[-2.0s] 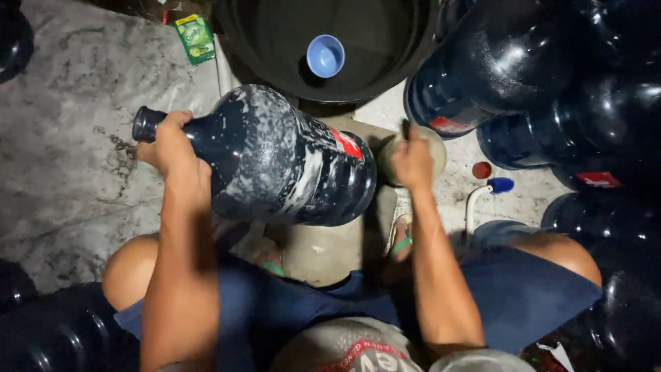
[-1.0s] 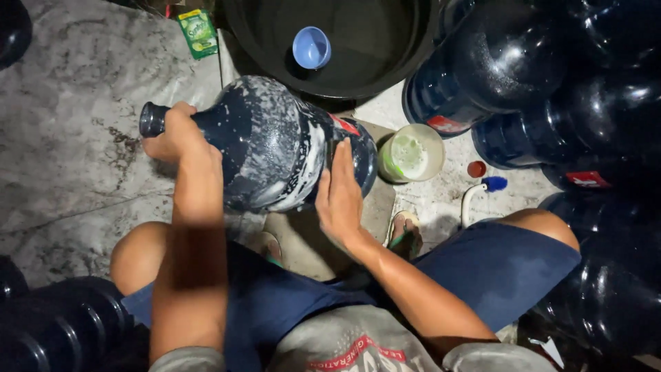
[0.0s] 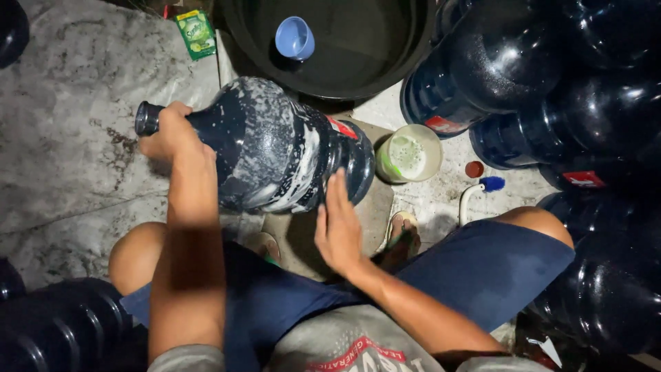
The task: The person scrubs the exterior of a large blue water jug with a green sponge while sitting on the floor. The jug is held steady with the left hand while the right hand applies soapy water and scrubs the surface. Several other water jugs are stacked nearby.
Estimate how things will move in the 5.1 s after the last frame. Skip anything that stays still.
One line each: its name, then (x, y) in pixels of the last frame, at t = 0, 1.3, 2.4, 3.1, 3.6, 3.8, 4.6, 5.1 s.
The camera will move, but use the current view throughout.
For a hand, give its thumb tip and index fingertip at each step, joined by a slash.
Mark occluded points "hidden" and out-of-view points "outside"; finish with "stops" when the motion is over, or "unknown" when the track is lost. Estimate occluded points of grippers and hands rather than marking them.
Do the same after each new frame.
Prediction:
large soapy blue water jug: (275, 150) (294, 149) (284, 154) (283, 152) (283, 150) (289, 147) (283, 145) (280, 147)
green scrubbing sponge: hidden (372, 143) (359, 139) (352, 166) (355, 171) (361, 171) (343, 186) (355, 148)
left hand: (188, 114)/(162, 124) (258, 123)/(233, 98) (224, 106)/(200, 92) (222, 102)/(202, 92) (224, 97)/(202, 85) (248, 94)/(220, 77) (229, 99)/(206, 88) (226, 101)/(205, 94)
right hand: (321, 208)/(330, 175) (375, 158)/(378, 136) (362, 152)/(361, 129) (348, 187)/(357, 157) (353, 187)/(361, 155) (358, 185)/(368, 154) (337, 203)/(346, 172) (353, 162)/(362, 136)

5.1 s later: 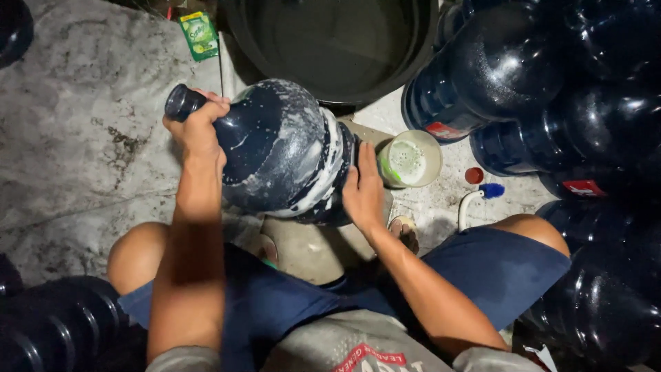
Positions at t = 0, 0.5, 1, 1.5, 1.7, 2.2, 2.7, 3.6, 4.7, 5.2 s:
large soapy blue water jug: (281, 153) (284, 156) (282, 161) (280, 161) (289, 166) stops
green scrubbing sponge: (355, 155) (342, 188) (362, 168) (351, 160) (364, 159) (353, 165) (345, 185) (344, 163) (360, 172) (343, 190)
left hand: (228, 106)/(207, 99) (229, 112)/(211, 99) (235, 115)/(216, 102) (231, 118)/(211, 102) (240, 121)/(222, 103) (243, 122)/(224, 103) (220, 113)/(204, 108) (230, 122)/(192, 121) (233, 125)/(189, 125) (233, 122)/(187, 125)
right hand: (353, 169)/(363, 143) (337, 206)/(348, 173) (360, 183)/(370, 160) (351, 178)/(358, 149) (363, 166)/(364, 149) (354, 181)/(358, 152) (344, 204)/(350, 170) (341, 176)/(351, 150) (358, 183)/(368, 161) (338, 208)/(349, 173)

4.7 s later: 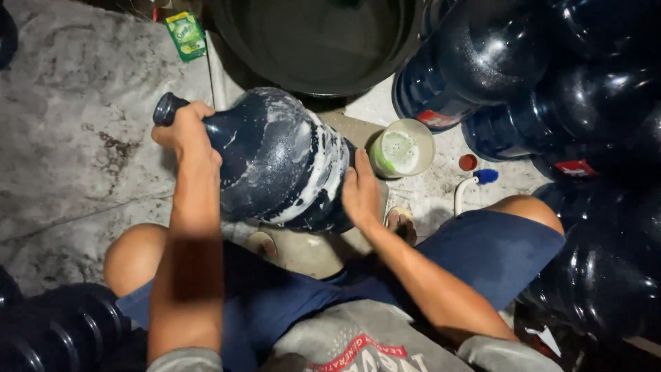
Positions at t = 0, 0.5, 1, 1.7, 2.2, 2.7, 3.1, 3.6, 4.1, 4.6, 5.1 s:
green scrubbing sponge: (351, 160) (335, 178) (337, 153) (350, 153) (328, 185) (334, 187) (335, 167) (336, 145) (336, 172) (337, 199) (345, 153)
left hand: (221, 117)/(177, 120) (220, 115)/(175, 121) (223, 117)/(182, 118) (231, 108)/(212, 98) (210, 112)/(190, 103) (210, 116)/(190, 107) (209, 116)/(190, 108) (207, 113)/(186, 107) (211, 112)/(191, 104) (200, 113)/(179, 105) (208, 112)/(189, 103)
right hand: (350, 171)/(358, 149) (331, 196)/(340, 161) (340, 167)/(338, 141) (348, 168)/(355, 140) (321, 203)/(333, 170) (330, 204)/(337, 172) (342, 186)/(352, 158) (335, 157)/(339, 132) (335, 175)/(344, 148) (330, 217)/(345, 188) (343, 168)/(349, 143)

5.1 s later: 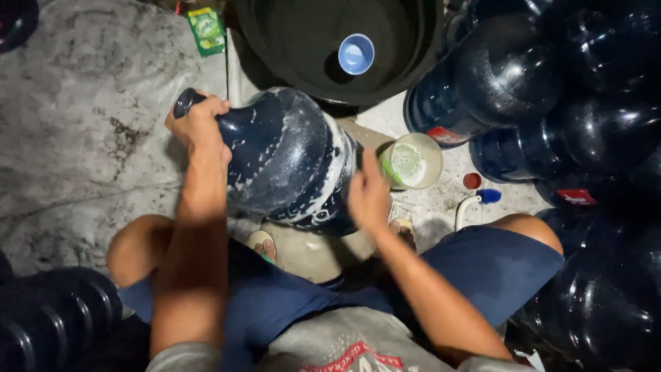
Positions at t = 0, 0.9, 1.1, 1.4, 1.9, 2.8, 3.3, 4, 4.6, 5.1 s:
large soapy blue water jug: (284, 159) (287, 153) (288, 151) (290, 152) (286, 150) (289, 144) (285, 137) (283, 144) (289, 137) (286, 137)
green scrubbing sponge: (359, 160) (347, 166) (346, 173) (344, 184) (342, 202) (344, 188) hidden hidden hidden hidden
left hand: (232, 107)/(213, 96) (228, 109)/(195, 104) (220, 105)/(188, 108) (216, 112)/(191, 114) (209, 110)/(185, 112) (232, 103)/(209, 89) (223, 102)/(200, 98) (221, 107)/(197, 95) (221, 98)/(193, 97) (223, 99)/(186, 102)
right hand: (357, 175)/(364, 150) (339, 180)/(358, 156) (317, 223)/(331, 196) (340, 171)/(357, 142) (334, 217)/(354, 189) (337, 206)/(351, 177) (341, 183)/(353, 157) (338, 197)/(351, 168) (328, 184)/(353, 163) (318, 201)/(341, 175)

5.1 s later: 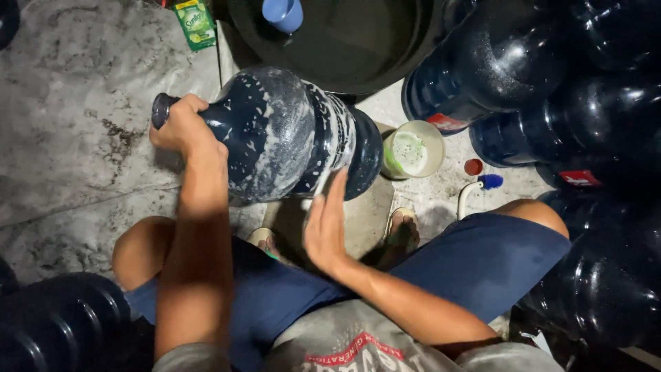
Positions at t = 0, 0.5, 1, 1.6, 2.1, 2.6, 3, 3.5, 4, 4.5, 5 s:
large soapy blue water jug: (284, 136) (285, 138) (281, 140) (282, 137) (280, 139) (279, 138) (281, 141) (283, 141) (275, 147) (280, 159) (283, 161)
green scrubbing sponge: hidden hidden hidden (335, 190) hidden hidden hidden (351, 173) (350, 160) (350, 148) (349, 135)
left hand: (217, 101)/(179, 106) (217, 105)/(179, 107) (224, 110)/(209, 106) (221, 98)/(184, 100) (211, 106)/(178, 112) (211, 111)/(176, 116) (218, 106)/(187, 103) (209, 88)/(176, 100) (215, 96)/(166, 106) (225, 107)/(212, 98) (239, 108)/(223, 97)
right hand: (320, 200)/(341, 172) (326, 173)/(342, 144) (332, 104)/(328, 81) (328, 203)/(343, 175) (321, 208)/(347, 184) (347, 163)/(376, 148) (348, 149)/(368, 125) (344, 183)/(359, 153) (338, 170)/(356, 139) (347, 177)/(362, 153) (346, 140)/(361, 123)

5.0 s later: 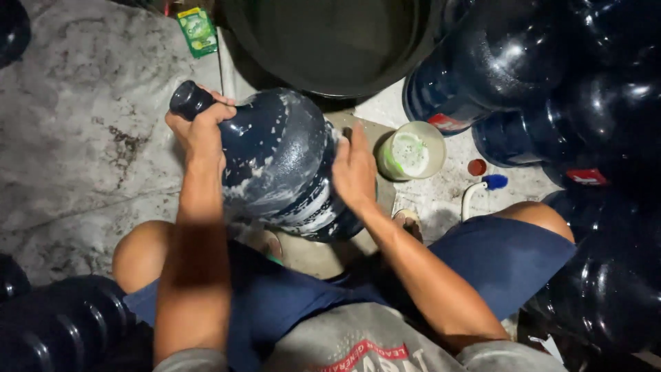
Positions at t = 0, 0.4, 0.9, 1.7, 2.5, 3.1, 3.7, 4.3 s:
large soapy blue water jug: (279, 162) (281, 169) (280, 168) (288, 171) (291, 181) (292, 163) (285, 152) (280, 164)
green scrubbing sponge: (345, 135) (339, 135) (328, 135) (307, 134) (324, 142) (303, 200) hidden hidden
left hand: (235, 111)/(218, 100) (246, 117)/(229, 102) (248, 112)/(232, 100) (263, 115)/(252, 109) (280, 131)/(269, 123) (285, 123)/(266, 100) (272, 101)/(243, 80) (265, 113)/(245, 93)
right hand: (341, 140)/(357, 123) (336, 142)/(349, 123) (308, 172)/(308, 140) (313, 141)/(299, 108) (331, 150)/(320, 117) (312, 208)/(295, 179) (286, 222)/(267, 197) (338, 152)/(333, 122)

